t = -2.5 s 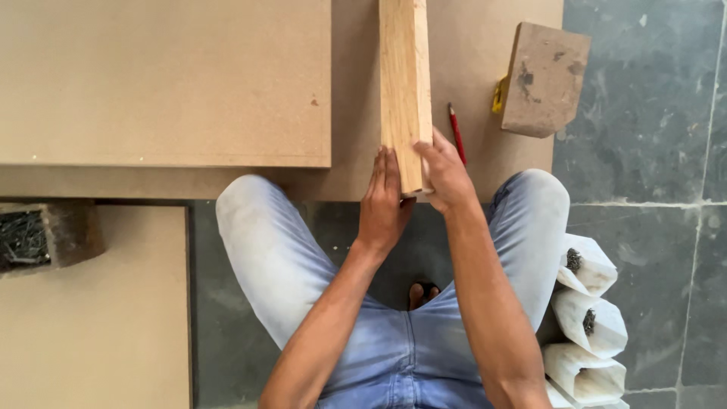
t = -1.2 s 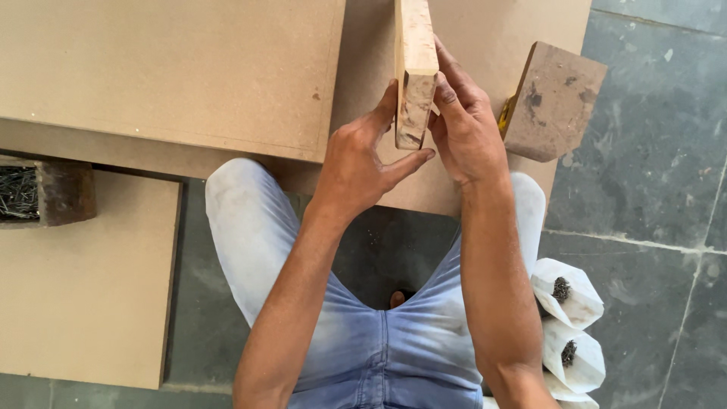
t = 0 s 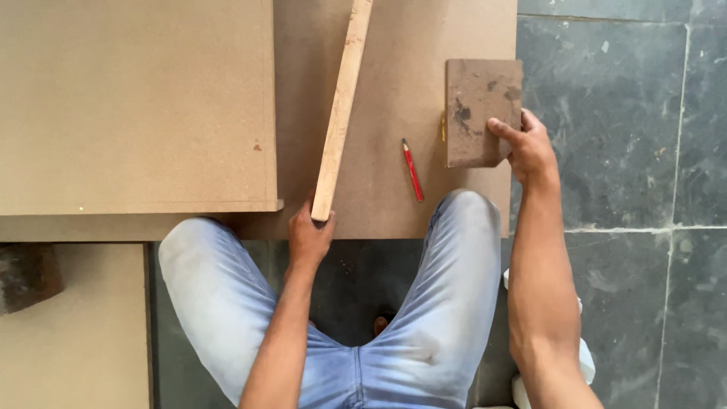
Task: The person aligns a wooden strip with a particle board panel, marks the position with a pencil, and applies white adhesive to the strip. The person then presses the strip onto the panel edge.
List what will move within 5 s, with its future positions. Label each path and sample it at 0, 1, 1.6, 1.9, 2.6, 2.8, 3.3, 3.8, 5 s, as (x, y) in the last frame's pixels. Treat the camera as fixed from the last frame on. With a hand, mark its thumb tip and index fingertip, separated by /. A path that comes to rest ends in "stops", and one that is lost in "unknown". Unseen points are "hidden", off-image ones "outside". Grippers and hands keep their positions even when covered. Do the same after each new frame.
long wooden strip: (342, 108) (343, 124) stops
small brown board: (483, 112) (458, 92) (514, 71) (530, 57) (507, 67) (511, 71) (510, 75) (497, 81) (495, 79)
yellow tub of white adhesive: (443, 126) hidden (464, 102) (467, 97) (461, 101) stops
left hand: (332, 211)/(318, 190) (411, 116)/(431, 112) (413, 128)/(428, 122) (422, 123)/(430, 114) (432, 126)/(432, 114) (436, 125)/(437, 116) (443, 126)/(442, 117) stops
right hand: (492, 122)/(500, 106) (442, 143)/(476, 62) (547, 75)/(495, 59) (569, 68)/(507, 61) (550, 86)/(504, 60) (552, 91)/(508, 66) (546, 95)/(504, 69) (523, 104)/(494, 71) (495, 117)/(505, 57)

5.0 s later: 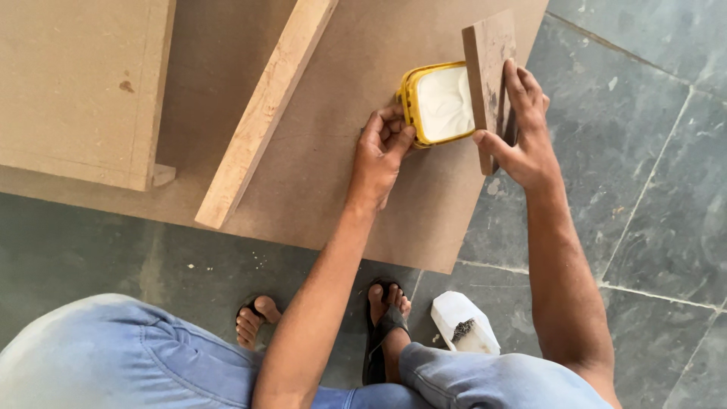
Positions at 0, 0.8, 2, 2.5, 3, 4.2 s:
small brown board: (491, 91) (558, 99) (499, 76) stops
yellow tub of white adhesive: (438, 105) (433, 86) stops
left hand: (412, 128)/(408, 111) (395, 85)/(390, 49) (431, 121)/(395, 74) stops
right hand: (475, 140)/(511, 65) (615, 131)/(570, 89) (461, 150)/(484, 86) (482, 156)/(476, 106) (465, 158)/(474, 95) (485, 142)/(496, 78)

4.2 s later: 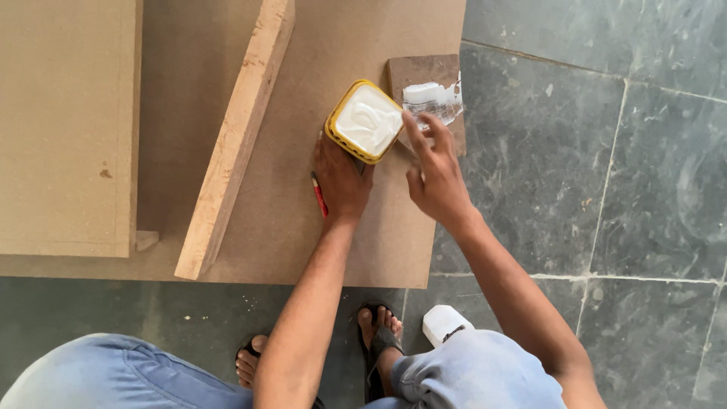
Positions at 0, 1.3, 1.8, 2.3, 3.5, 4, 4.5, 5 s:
yellow tub of white adhesive: (366, 122) (366, 119) (367, 114) (369, 121) (360, 84) stops
left hand: (376, 155)/(332, 122) (376, 153)/(331, 123) (377, 146)/(328, 121) (369, 152)/(333, 125) (384, 174)/(340, 154) (419, 167)/(407, 133) stops
right hand: (420, 164)/(407, 113) (403, 186)/(392, 135) (382, 196)/(384, 140) (367, 183)/(368, 117) (487, 111)/(475, 57) (474, 137)/(451, 82) (421, 110)/(432, 71) (439, 132)/(443, 88)

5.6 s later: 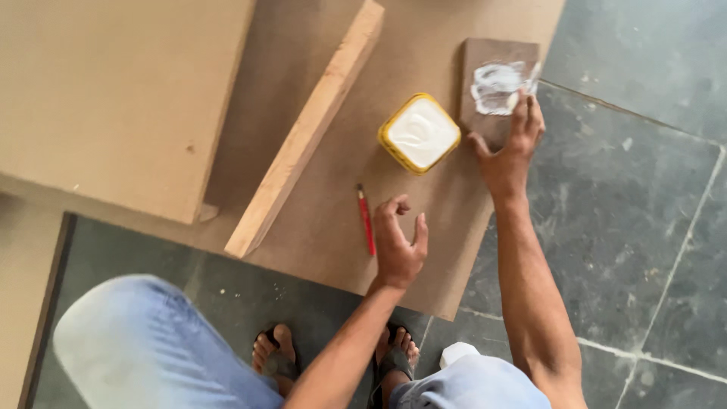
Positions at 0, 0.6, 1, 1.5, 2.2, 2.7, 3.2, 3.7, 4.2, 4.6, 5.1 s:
long wooden strip: (307, 128) (304, 143) (285, 196) (288, 193) (289, 194) (290, 193) (288, 191) (290, 192) (303, 174) (302, 170) (308, 166)
left hand: (422, 215)/(405, 196) (300, 175)/(280, 148) (292, 206)/(266, 181) (306, 181)/(286, 165) (309, 181)/(287, 167) (307, 183)/(289, 170) (308, 180)/(286, 169) (309, 180)/(288, 168) (312, 158)/(299, 150) (322, 162)/(297, 135) (308, 179)/(288, 170)
right hand: (472, 134)/(527, 86) (409, 135)/(470, 61) (356, 153)/(365, 88) (359, 181)/(330, 139) (394, 121)/(388, 54) (369, 147)/(354, 87) (370, 145)/(353, 84) (385, 131)/(359, 78) (359, 145)/(343, 78) (365, 149)/(344, 104) (374, 143)/(362, 78)

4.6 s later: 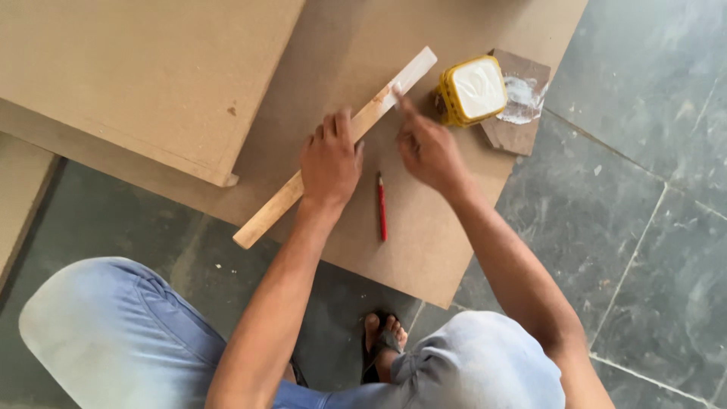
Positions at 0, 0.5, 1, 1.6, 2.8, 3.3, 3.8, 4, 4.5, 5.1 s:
long wooden strip: (336, 148) (339, 145) (339, 143) (345, 135) (349, 126) (352, 121) stops
left hand: (364, 141)/(347, 111) (344, 157)/(327, 145) (344, 156)/(328, 144) (353, 147)/(333, 131) (355, 138)/(336, 121) (326, 167)/(307, 150) (325, 165)/(307, 148) stops
right hand: (406, 136)/(400, 89) (408, 132)/(414, 70) (394, 160)/(371, 115) (473, 128)/(509, 77) (465, 165)/(472, 120) (391, 121)/(406, 60) (399, 123)/(390, 75) (398, 118)/(395, 61) (375, 165)/(357, 121) (372, 153)/(371, 94)

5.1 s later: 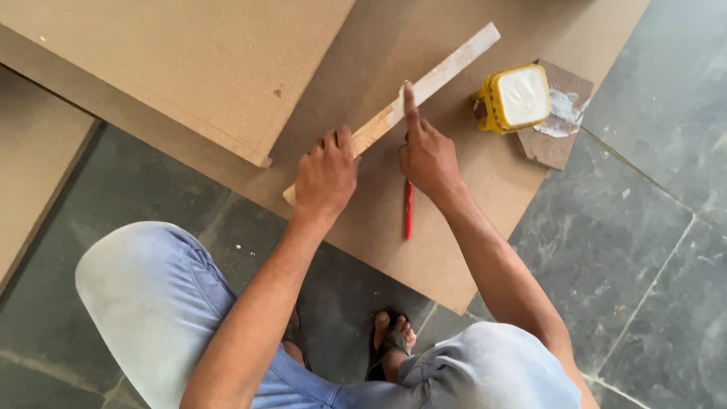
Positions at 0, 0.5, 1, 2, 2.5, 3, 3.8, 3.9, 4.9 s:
long wooden strip: (393, 112) (396, 113) (416, 92) (425, 82) (424, 83) (418, 84) (426, 79) (426, 82) (428, 85)
left hand: (357, 158)/(342, 133) (317, 192)/(299, 168) (336, 173)/(325, 153) (346, 160)/(335, 142) (344, 161)/(332, 142) (343, 160)/(331, 144) (342, 160)/(328, 141) (342, 161)/(328, 143) (338, 165)/(323, 150)
right hand: (405, 150)/(412, 90) (391, 157)/(386, 99) (385, 173)/(374, 125) (496, 128)/(539, 82) (515, 136)/(551, 105) (474, 171)/(482, 123) (404, 146)/(406, 86) (382, 159)/(381, 101) (370, 179)/(361, 123)

